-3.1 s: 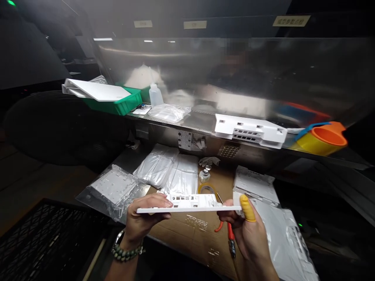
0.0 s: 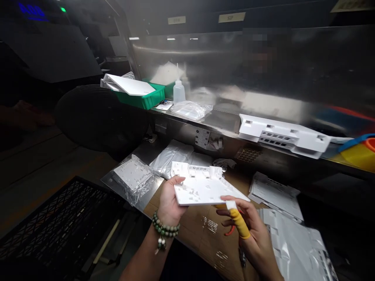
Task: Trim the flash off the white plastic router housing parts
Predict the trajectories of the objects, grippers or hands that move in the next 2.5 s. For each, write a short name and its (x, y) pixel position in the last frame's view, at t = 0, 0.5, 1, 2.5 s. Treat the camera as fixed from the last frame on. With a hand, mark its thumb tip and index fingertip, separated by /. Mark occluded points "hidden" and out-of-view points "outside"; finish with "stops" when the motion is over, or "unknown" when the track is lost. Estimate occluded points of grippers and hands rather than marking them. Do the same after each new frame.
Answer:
white plastic router housing: (205, 187) (203, 184) (199, 177) (187, 209)
small white scraper: (231, 205) (200, 203) (192, 210) (245, 179)
left hand: (187, 178)/(192, 174) (194, 177)/(200, 168) (191, 181)/(192, 162) (160, 214)/(165, 185)
right hand: (233, 215)/(228, 203) (208, 212)/(202, 204) (203, 215)/(198, 210) (253, 187)/(250, 181)

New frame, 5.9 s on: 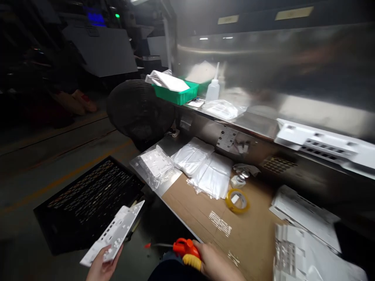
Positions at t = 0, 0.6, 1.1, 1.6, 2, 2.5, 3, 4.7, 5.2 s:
white plastic router housing: (114, 233) (161, 188) (243, 233) (279, 262) (257, 242) (224, 197) (238, 206) hidden outside
red air blow gun: (185, 247) (262, 228) (257, 224) stops
clear plastic bag: hidden hidden hidden (217, 174) (215, 176) (213, 174) (212, 174) hidden outside
left hand: (112, 244)/(111, 242) (155, 196)/(154, 189) (215, 190)/(213, 194) (213, 186)/(212, 183) (213, 179)/(213, 178) (214, 183)/(214, 181) (218, 179)/(230, 172) unknown
right hand: (185, 263)/(187, 259) (268, 225)/(269, 225) (283, 254)/(266, 243) outside (288, 271)/(283, 265) (232, 206)/(230, 203) (243, 227)/(245, 223) outside unknown

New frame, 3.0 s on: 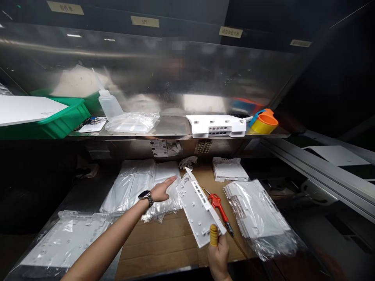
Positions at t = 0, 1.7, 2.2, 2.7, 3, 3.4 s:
white plastic router housing: (198, 208) hidden (260, 207) stops
white plastic router housing: (336, 155) (336, 155) (349, 149) (305, 172) (217, 203) (174, 235)
clear plastic bag: (164, 194) hidden (265, 211) stops
right hand: (210, 226)/(209, 216) (322, 215)/(309, 192) (341, 130)/(339, 132) outside (282, 208)/(276, 195) (244, 218)/(243, 208)

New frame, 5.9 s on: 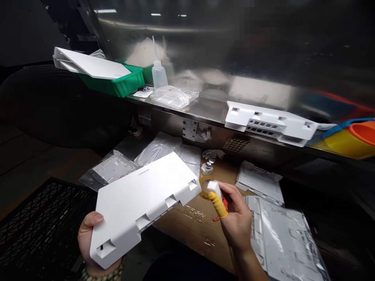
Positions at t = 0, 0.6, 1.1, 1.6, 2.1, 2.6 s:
white plastic router housing: (144, 205) (150, 204) (157, 201) (159, 201) (155, 198) (163, 197)
small white scraper: (213, 188) (203, 196) (179, 213) (160, 219) (163, 212) (173, 208)
left hand: (98, 210)/(117, 176) (97, 218)/(117, 181) (118, 211)/(135, 175) (124, 211)/(137, 174) (127, 210)/(132, 176) (129, 208)/(137, 177)
right hand: (213, 196)/(214, 184) (205, 203)/(205, 197) (184, 221)/(182, 216) (161, 230)/(157, 226) (163, 225)/(161, 225) (177, 214)/(176, 214)

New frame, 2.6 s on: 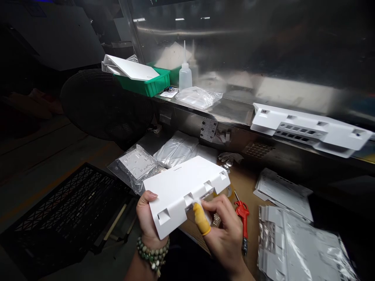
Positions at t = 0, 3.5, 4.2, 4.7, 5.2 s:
white plastic router housing: (185, 190) (191, 206) (203, 195) (201, 193) (196, 190)
small white scraper: (196, 202) (253, 188) (257, 187) (258, 180) (229, 178)
left hand: (157, 195)/(162, 170) (137, 212)/(156, 173) (164, 185)/(174, 176) (188, 206)/(197, 200) (189, 203)/(200, 196)
right hand: (201, 208)/(201, 208) (254, 186)/(246, 182) (247, 191)/(252, 186) (264, 191)/(263, 182) (234, 189)/(228, 181)

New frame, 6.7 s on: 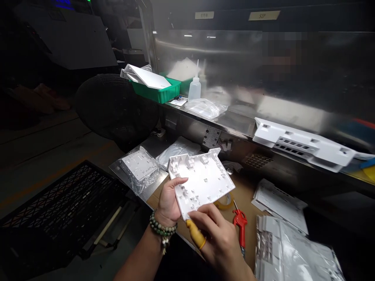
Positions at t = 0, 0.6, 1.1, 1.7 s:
white plastic router housing: (200, 181) (186, 183) (189, 187) (190, 192)
small white scraper: (188, 219) (243, 200) (239, 202) (239, 190)
left hand: (188, 179)/(196, 171) (166, 188)/(173, 168) (165, 193)/(179, 171) (164, 197)/(179, 179)
right hand: (193, 223)/(188, 216) (243, 206)/(243, 201) (244, 207)/(240, 200) (246, 198)/(239, 191)

